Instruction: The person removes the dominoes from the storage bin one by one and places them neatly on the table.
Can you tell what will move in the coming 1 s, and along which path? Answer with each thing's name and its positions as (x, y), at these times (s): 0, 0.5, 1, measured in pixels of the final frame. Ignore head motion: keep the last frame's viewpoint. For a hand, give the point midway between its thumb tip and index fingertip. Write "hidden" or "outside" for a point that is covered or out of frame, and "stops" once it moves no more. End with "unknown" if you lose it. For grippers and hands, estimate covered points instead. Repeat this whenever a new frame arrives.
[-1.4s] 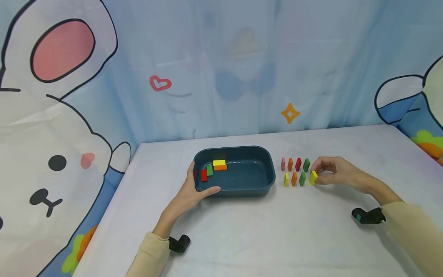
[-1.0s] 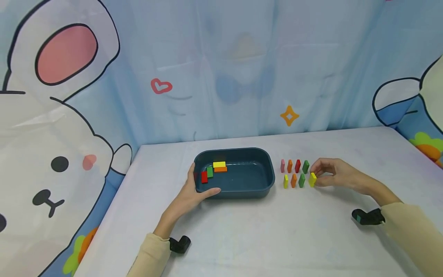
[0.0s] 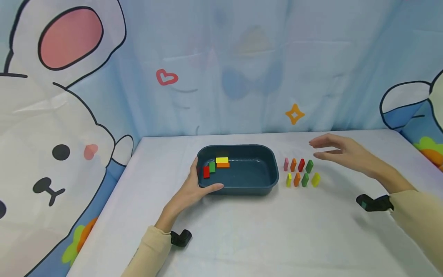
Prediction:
right hand: (322, 149) (276, 146) (244, 159)

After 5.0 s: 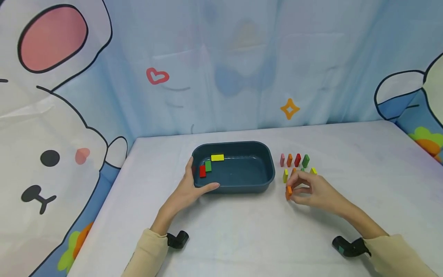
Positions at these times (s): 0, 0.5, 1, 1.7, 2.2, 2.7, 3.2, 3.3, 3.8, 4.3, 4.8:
yellow domino: (217, 158) (217, 158) (217, 158) (217, 158) (217, 158) (217, 158) (217, 158) (217, 158) (217, 162) (214, 166) (215, 168)
right hand: (299, 191) (297, 191) (298, 191) (305, 191) (320, 177) (278, 154) (234, 150) (230, 153) (230, 162) (227, 165) (229, 167)

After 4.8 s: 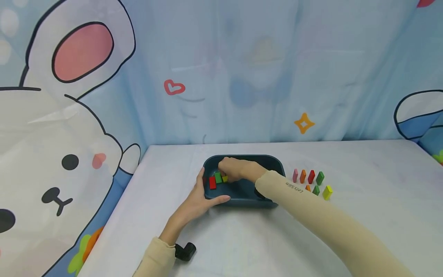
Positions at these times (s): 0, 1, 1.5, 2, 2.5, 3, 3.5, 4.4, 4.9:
yellow domino: (225, 178) (230, 165) (278, 166) (316, 198) (315, 211) (312, 211) (313, 211) (313, 208) (313, 208)
right hand: (239, 179) (242, 167) (287, 165) (325, 197) (325, 209) (322, 211) (322, 210) (334, 200) (277, 156)

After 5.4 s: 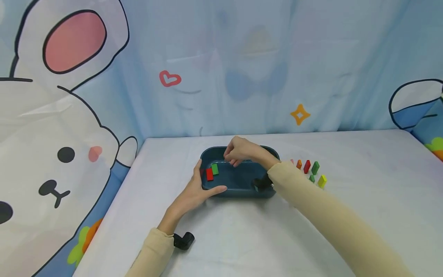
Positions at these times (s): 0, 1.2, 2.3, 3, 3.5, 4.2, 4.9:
green domino: (215, 168) (214, 169) (210, 174) (214, 172) (230, 164) (308, 177) (316, 196)
right hand: (237, 158) (227, 160) (219, 167) (223, 166) (239, 161) (316, 174) (323, 193)

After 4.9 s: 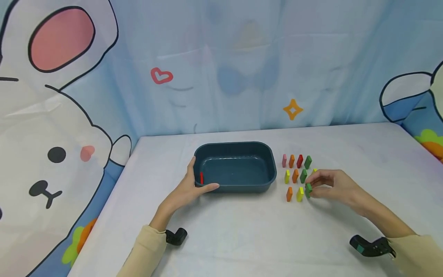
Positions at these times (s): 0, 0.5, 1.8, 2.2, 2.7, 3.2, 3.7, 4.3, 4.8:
right hand: (316, 187) (316, 190) (316, 191) (323, 192) (299, 176) (221, 163) (212, 174) (219, 170) (219, 168)

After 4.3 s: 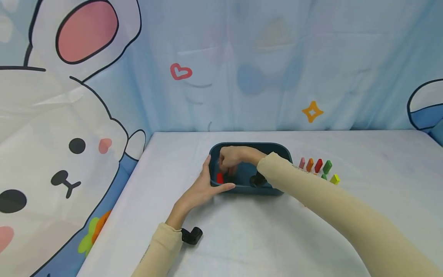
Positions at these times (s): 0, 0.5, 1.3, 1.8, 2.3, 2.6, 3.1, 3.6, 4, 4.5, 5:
red domino: (220, 178) (220, 178) hidden hidden hidden (249, 183) (252, 183) (251, 183) (260, 172) (333, 178) (346, 199)
right hand: (233, 170) (233, 168) (233, 180) (247, 182) (253, 183) (255, 183) (258, 183) (258, 184) (268, 170) (340, 174) (355, 195)

